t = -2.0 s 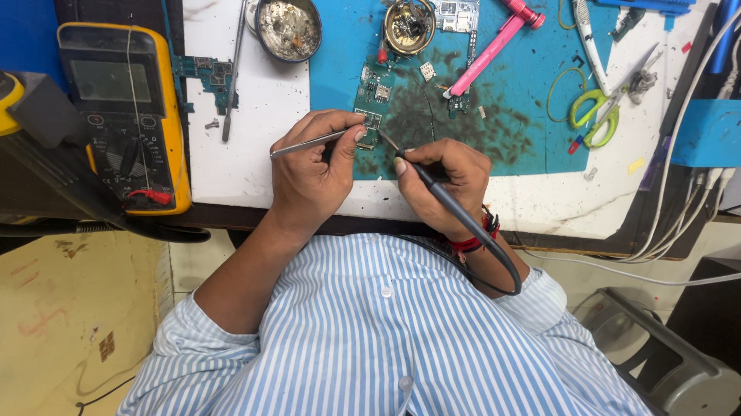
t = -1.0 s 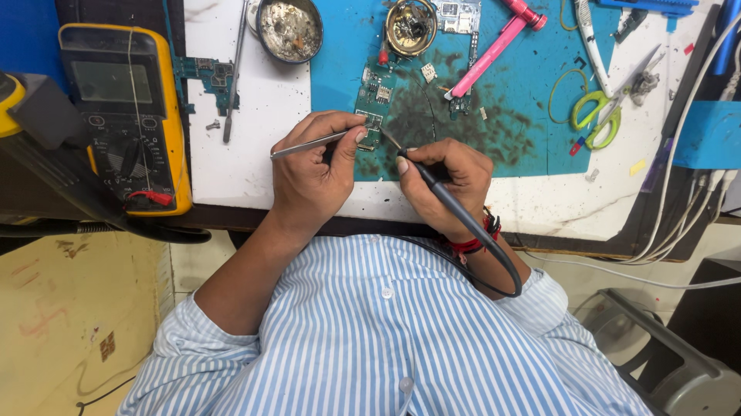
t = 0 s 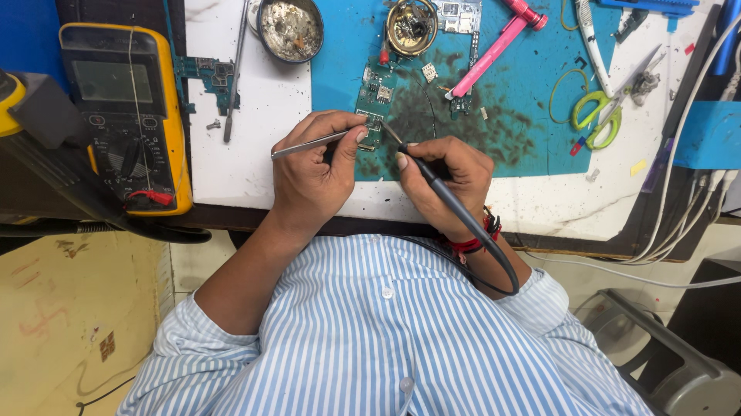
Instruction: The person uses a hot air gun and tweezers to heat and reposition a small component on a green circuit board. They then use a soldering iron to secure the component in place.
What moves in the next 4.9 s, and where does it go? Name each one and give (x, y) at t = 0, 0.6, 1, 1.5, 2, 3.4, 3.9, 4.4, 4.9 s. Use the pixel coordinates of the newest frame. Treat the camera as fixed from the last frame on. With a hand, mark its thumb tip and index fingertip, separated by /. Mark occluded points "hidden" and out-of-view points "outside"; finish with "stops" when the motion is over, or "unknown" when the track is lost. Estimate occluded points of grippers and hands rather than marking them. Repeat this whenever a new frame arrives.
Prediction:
left hand: (361, 127)/(361, 120) (362, 127)/(361, 120) (362, 127)/(360, 119) (362, 127)/(360, 118) (361, 126)/(361, 119) (363, 128)/(360, 119) (361, 128)/(358, 119) (348, 124)/(345, 116) (349, 123)/(347, 116)
right hand: (405, 156)/(413, 150) (405, 155)/(414, 150) (406, 156)/(415, 152) (407, 157)/(415, 155) (408, 160)/(416, 158) (397, 164)/(407, 157) stops

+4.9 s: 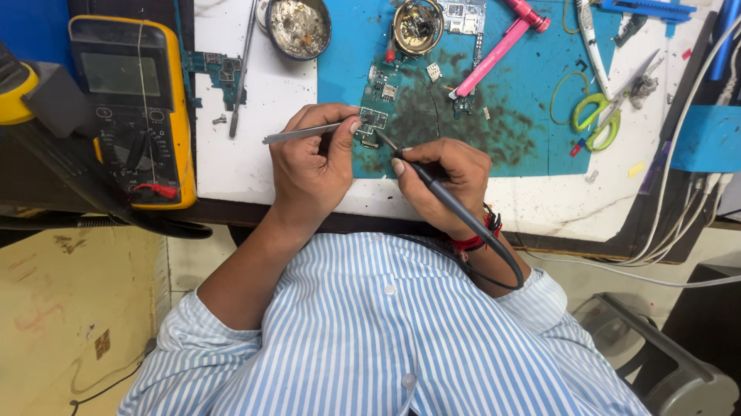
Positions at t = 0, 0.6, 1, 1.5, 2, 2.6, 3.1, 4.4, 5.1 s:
left hand: (354, 119)/(352, 113) (355, 118)/(353, 111) (355, 118)/(353, 112) (355, 118)/(353, 111) (355, 118)/(353, 112) (355, 118)/(353, 112) (355, 117)/(353, 113) (352, 118)/(348, 110) (355, 144)/(365, 132)
right hand: (400, 163)/(409, 157) (396, 165)/(405, 158) (397, 166)/(405, 159) (395, 166)/(405, 159) (394, 166)/(404, 158) (395, 166)/(405, 158) (392, 167)/(402, 158) (411, 148)/(414, 129) (410, 148)/(425, 117)

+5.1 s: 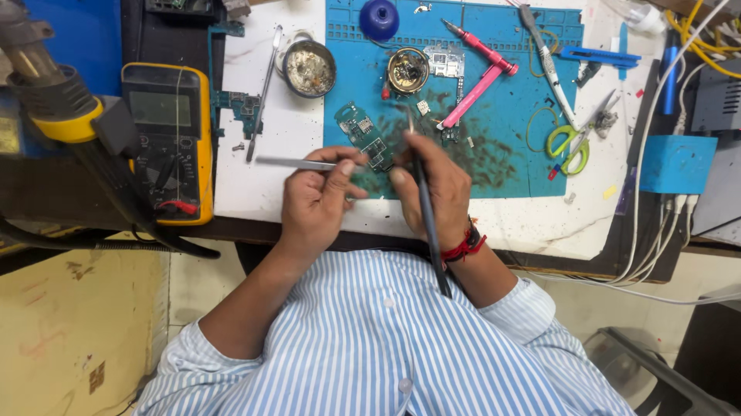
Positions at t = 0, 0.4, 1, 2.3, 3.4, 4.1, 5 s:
black soldering iron: (425, 199) (428, 214) (422, 215) stops
left hand: (348, 166)/(356, 157) (349, 157)/(348, 145) stops
right hand: (395, 168)/(407, 141) (396, 184)/(405, 176) (391, 187)/(400, 182) (392, 188)/(401, 184) (389, 188)/(397, 182) stops

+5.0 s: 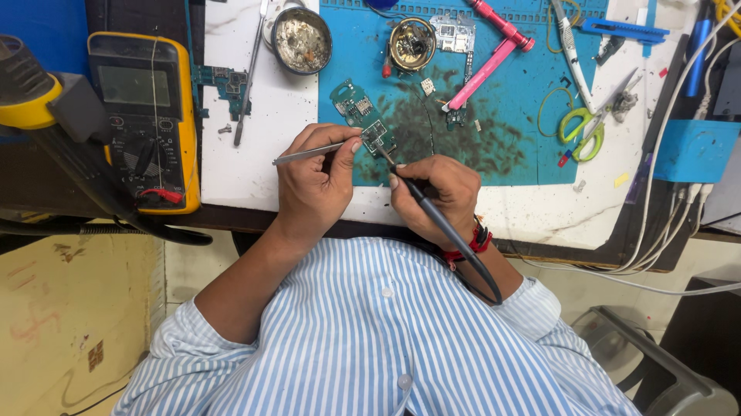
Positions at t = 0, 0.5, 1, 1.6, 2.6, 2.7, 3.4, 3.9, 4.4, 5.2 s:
black soldering iron: (431, 209) (431, 208) (429, 212) (430, 209) (430, 209) (429, 211) (429, 208) (430, 209) (446, 210) (424, 198)
long green circuit board: (364, 119) (364, 119) (364, 119) (364, 119) (364, 119) (364, 119) (364, 119) (364, 119) (364, 119) (367, 150)
right hand: (395, 178)/(403, 171) (395, 177)/(404, 170) (395, 179)/(403, 172) (397, 177)/(405, 171) (397, 176)/(405, 170) (396, 176)/(404, 170) (398, 176)/(405, 168) (398, 175)/(405, 169) (405, 166)/(413, 152) (402, 160)/(409, 135)

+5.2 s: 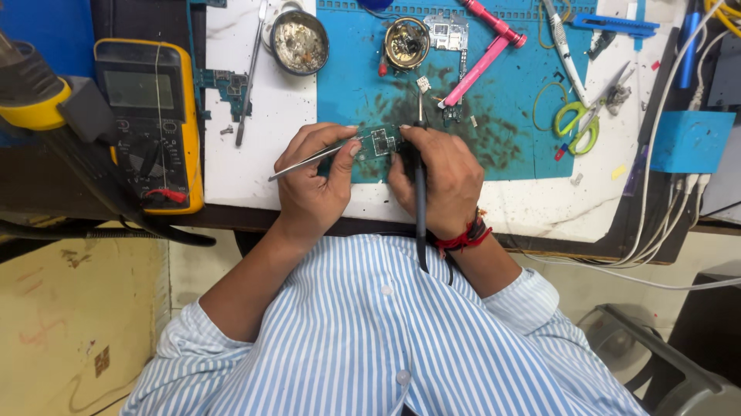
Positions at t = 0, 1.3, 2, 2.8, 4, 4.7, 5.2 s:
right hand: (398, 154)/(404, 128) (397, 161)/(408, 156) stops

